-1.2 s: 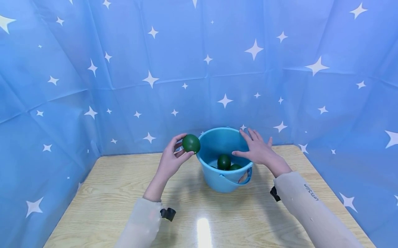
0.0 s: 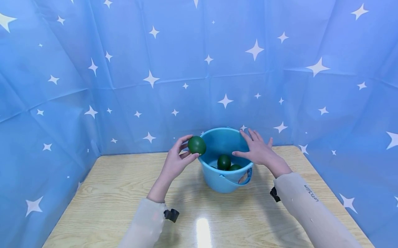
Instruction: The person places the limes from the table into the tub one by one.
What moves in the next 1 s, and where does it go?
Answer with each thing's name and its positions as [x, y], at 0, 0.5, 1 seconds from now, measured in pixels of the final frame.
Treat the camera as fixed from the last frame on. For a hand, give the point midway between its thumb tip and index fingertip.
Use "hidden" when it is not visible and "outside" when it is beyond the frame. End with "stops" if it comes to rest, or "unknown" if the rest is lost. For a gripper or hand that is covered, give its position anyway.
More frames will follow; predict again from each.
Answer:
green lime: [197, 145] [198, 146] [211, 156]

